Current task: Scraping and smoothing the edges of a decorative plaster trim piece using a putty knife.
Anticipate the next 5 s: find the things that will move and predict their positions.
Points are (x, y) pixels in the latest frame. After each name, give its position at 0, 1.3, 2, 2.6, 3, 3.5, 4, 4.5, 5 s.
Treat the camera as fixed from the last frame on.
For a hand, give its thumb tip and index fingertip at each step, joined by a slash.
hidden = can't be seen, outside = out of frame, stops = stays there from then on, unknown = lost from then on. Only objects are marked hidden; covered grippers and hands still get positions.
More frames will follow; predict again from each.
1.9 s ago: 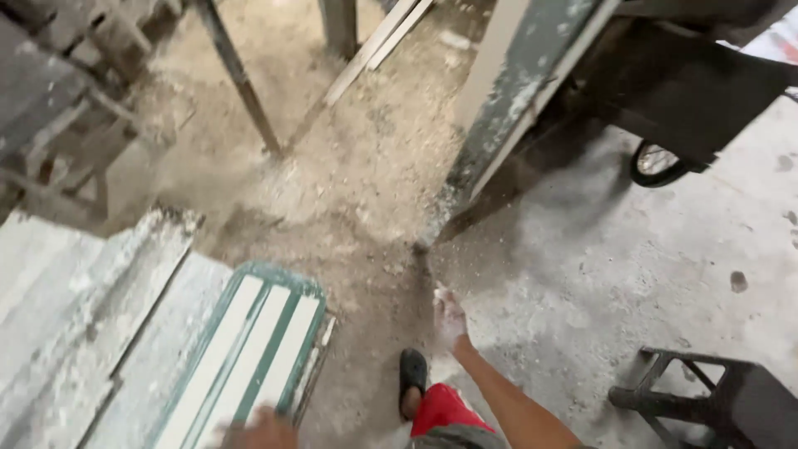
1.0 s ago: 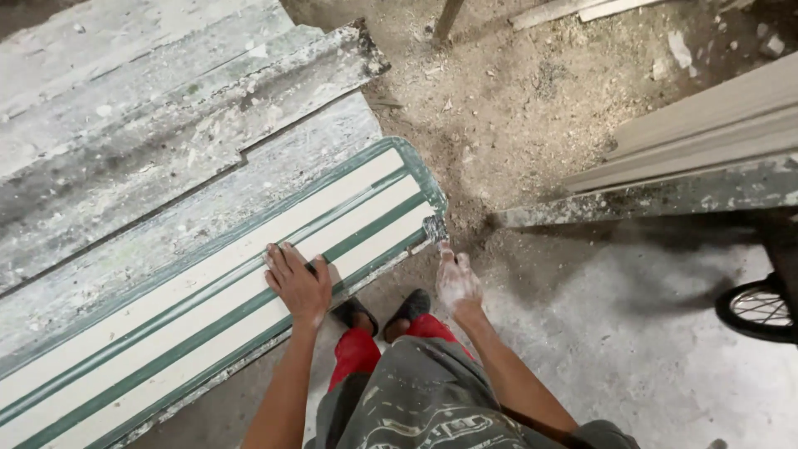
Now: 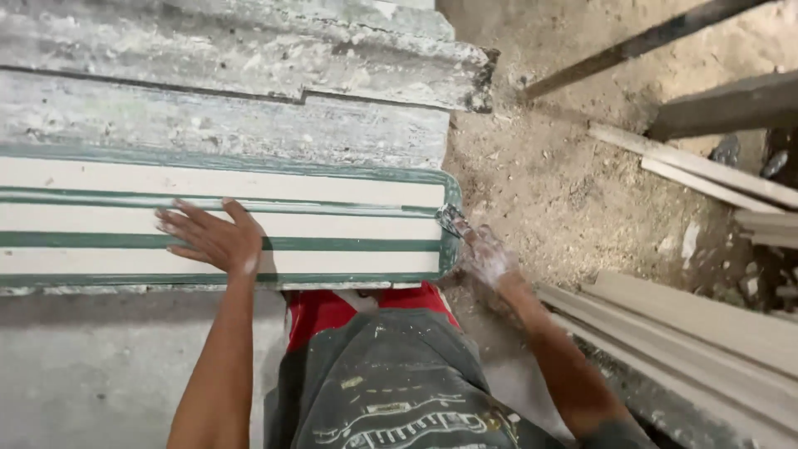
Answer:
plaster-stained metal putty knife: (456, 224) (395, 207) (392, 206) (373, 206) (353, 210) (400, 208) (433, 202) (392, 198) (327, 209)
right hand: (460, 263)/(461, 255) (414, 217)/(409, 207) (407, 215)/(383, 204) (396, 213)/(365, 204) (371, 216)/(357, 208) (420, 217)/(396, 202) (467, 205)/(428, 201) (413, 204)/(382, 194) (352, 211)/(321, 201)

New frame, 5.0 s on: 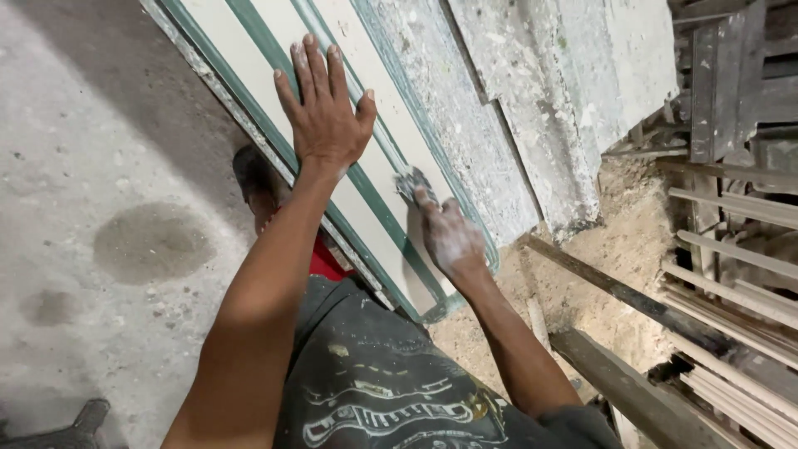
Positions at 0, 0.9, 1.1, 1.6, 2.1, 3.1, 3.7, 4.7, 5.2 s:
plaster-stained metal putty knife: (418, 190) (403, 161) (413, 173) (407, 173) (380, 139) (375, 134) (329, 59) outside outside
left hand: (369, 88)/(332, 44) (363, 88)/(332, 44) (360, 89)/(336, 47) (339, 73)/(306, 27) (299, 41)/outside (293, 47)/outside (296, 50)/outside (301, 37)/outside (302, 59)/outside
right hand: (434, 213)/(420, 180) (410, 183)/(404, 156) (428, 199)/(415, 162) (421, 203)/(407, 166) (389, 166)/(386, 134) (377, 158)/(376, 139) (332, 87)/(331, 66) (274, 14)/(286, 4) outside

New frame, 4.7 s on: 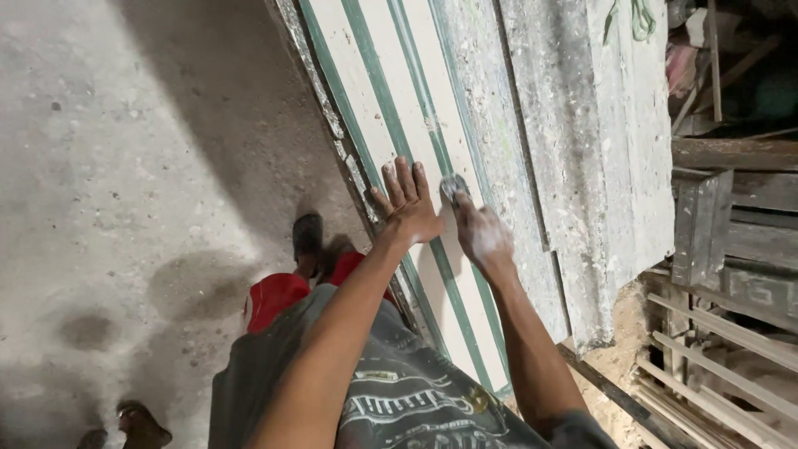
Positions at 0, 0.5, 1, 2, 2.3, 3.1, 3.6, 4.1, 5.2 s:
plaster-stained metal putty knife: (456, 192) (453, 179) (439, 138) (403, 8) outside outside outside outside outside
left hand: (448, 207)/(415, 165) (441, 216)/(413, 167) (443, 224)/(417, 174) outside outside outside outside outside outside
right hand: (454, 209)/(453, 195) (452, 199)/(451, 181) (440, 158)/(438, 144) (405, 31)/outside outside outside outside outside outside

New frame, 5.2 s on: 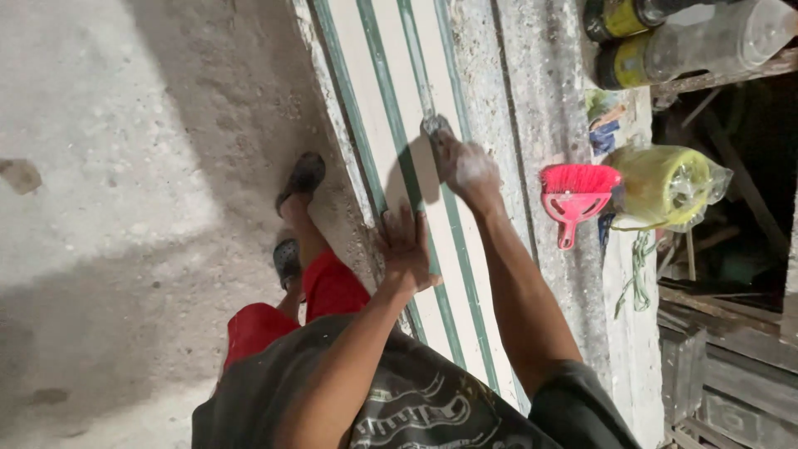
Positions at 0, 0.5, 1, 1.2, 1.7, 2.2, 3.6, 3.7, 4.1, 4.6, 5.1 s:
plaster-stained metal putty knife: (438, 131) (438, 102) (423, 63) (437, 117) (423, 62) (410, 7) outside outside outside outside outside
left hand: (442, 275)/(420, 212) (445, 290)/(424, 222) (418, 157)/(398, 155) (385, 32)/(371, 14) (386, 31)/outside (376, 44)/outside outside outside outside outside outside
right hand: (436, 150)/(437, 139) (437, 123)/(438, 109) (420, 84)/(419, 74) (436, 134)/(436, 125) (426, 80)/(428, 65) (411, 29)/(413, 23) outside outside outside outside outside

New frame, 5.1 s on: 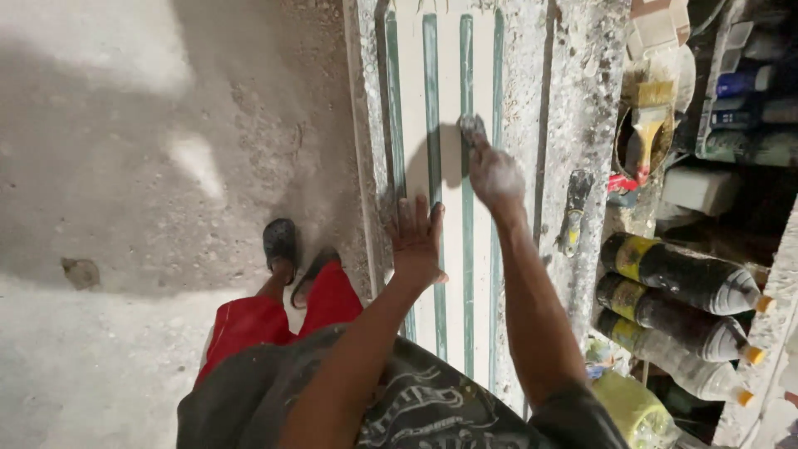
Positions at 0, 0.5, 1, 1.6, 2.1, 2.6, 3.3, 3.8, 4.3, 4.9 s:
plaster-stained metal putty knife: (474, 131) (472, 98) (482, 69) (485, 34) (381, 215) (354, 195) (161, 312) (139, 381) (125, 305) (91, 243)
left hand: (447, 279)/(438, 205) (442, 282)/(438, 208) (459, 207)/(442, 195) (422, 30)/(415, 26) outside unknown
right hand: (469, 152)/(470, 140) (469, 122)/(469, 112) (482, 84)/(486, 69) (454, 86)/(472, 80) (388, 129)/(393, 141) (323, 197)/(318, 192) (153, 303)/(147, 283) (135, 371)/(130, 352) (129, 296)/(126, 277) (87, 212)/(55, 227)

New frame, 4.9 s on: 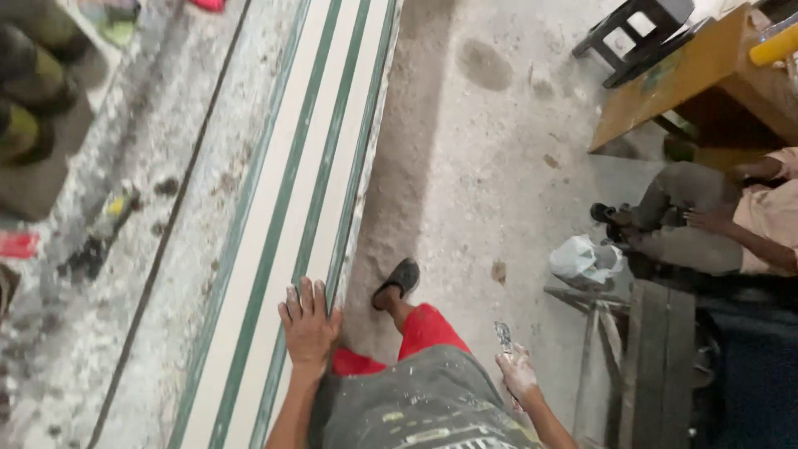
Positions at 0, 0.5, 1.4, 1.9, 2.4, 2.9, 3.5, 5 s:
plaster-stained metal putty knife: (504, 338) (495, 350) outside outside outside outside outside outside
left hand: (337, 309)/(316, 284) outside/(285, 440) outside outside (271, 437)/(276, 443) (278, 432)/(277, 440) (279, 429)/(277, 442) (280, 439)/outside
right hand: (500, 359)/(513, 351) (492, 367)/(504, 357) outside outside outside outside outside outside

